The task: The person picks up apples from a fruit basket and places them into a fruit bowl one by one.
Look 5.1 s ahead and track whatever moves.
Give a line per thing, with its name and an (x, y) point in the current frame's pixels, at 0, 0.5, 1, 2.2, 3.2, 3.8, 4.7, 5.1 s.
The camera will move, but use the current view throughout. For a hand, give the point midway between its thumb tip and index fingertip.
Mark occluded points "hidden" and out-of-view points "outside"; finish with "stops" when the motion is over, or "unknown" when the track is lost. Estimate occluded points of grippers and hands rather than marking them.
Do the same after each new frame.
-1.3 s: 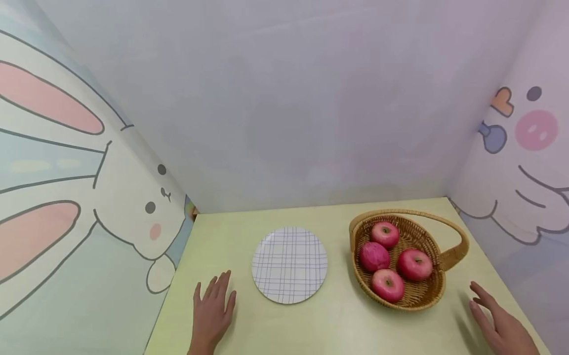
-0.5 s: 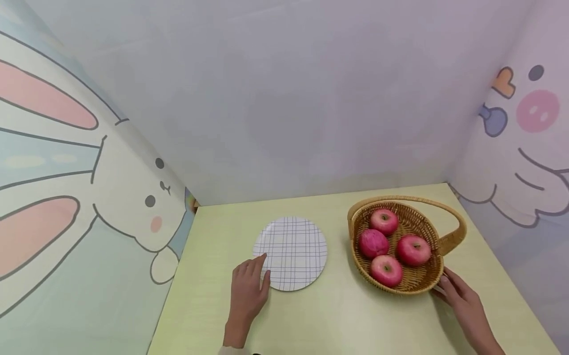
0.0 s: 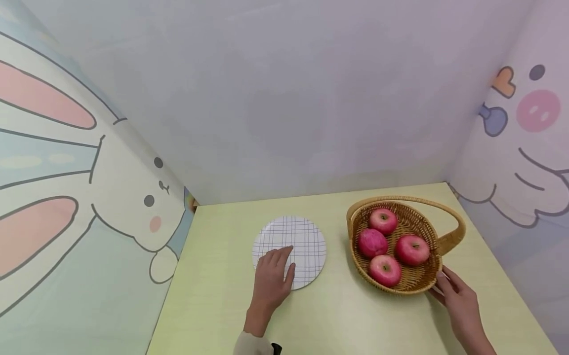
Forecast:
left hand: (292, 259) (318, 257) (347, 265) (387, 263) (402, 272) (401, 276) (399, 266) (393, 264)

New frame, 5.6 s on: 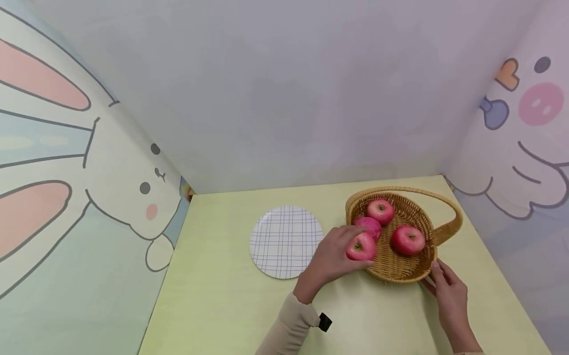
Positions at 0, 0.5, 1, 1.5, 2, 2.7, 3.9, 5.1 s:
red apple: (360, 248) (340, 240) (323, 234) (309, 225) (291, 218) (275, 220) (268, 221) (269, 221)
left hand: (372, 251) (349, 242) (330, 235) (314, 224) (294, 216) (276, 219) (267, 219) (264, 216)

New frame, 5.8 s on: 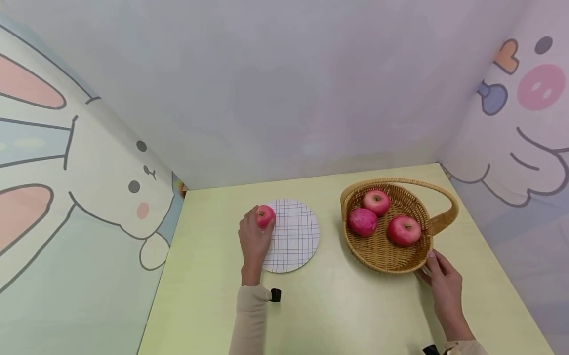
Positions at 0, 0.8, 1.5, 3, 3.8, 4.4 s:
left hand: (265, 215) (290, 219) (317, 225) (369, 231) (375, 221) (376, 221)

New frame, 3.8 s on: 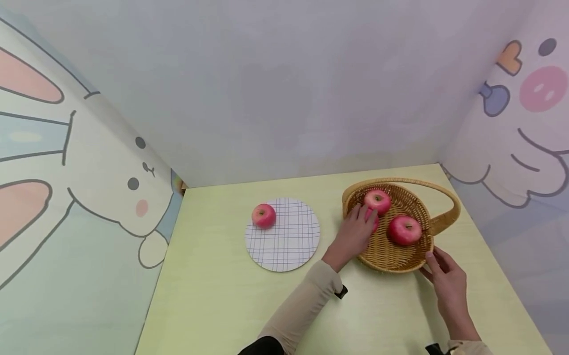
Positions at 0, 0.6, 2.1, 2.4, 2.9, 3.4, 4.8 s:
magenta round fruit: (367, 220) (368, 221) (354, 229) (342, 230) (327, 228) (314, 223) (295, 212)
left hand: (376, 221) (377, 221) (359, 229) (348, 231) (330, 228) (315, 222) (293, 211)

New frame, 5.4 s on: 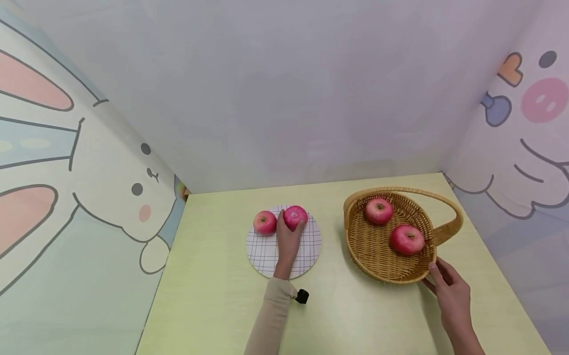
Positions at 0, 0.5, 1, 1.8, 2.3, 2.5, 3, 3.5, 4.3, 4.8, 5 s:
left hand: (293, 216) (293, 218) (291, 224) (301, 231) (323, 234) (333, 236) (360, 241) (378, 237) (401, 235) (412, 237) (415, 238)

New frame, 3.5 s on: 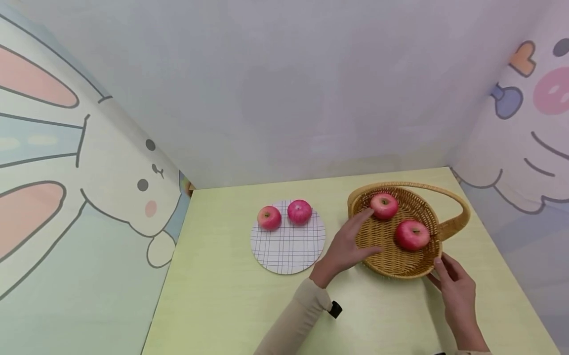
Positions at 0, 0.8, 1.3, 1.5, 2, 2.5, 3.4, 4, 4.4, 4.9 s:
red apple: (413, 236) (413, 236) (413, 236) (413, 236) (414, 235) (414, 235) (413, 233) (403, 226) (395, 226) (381, 229)
left hand: (382, 233) (406, 231) (416, 233) (420, 234) (424, 236) (421, 235) (420, 233) (411, 226) (404, 226) (387, 231)

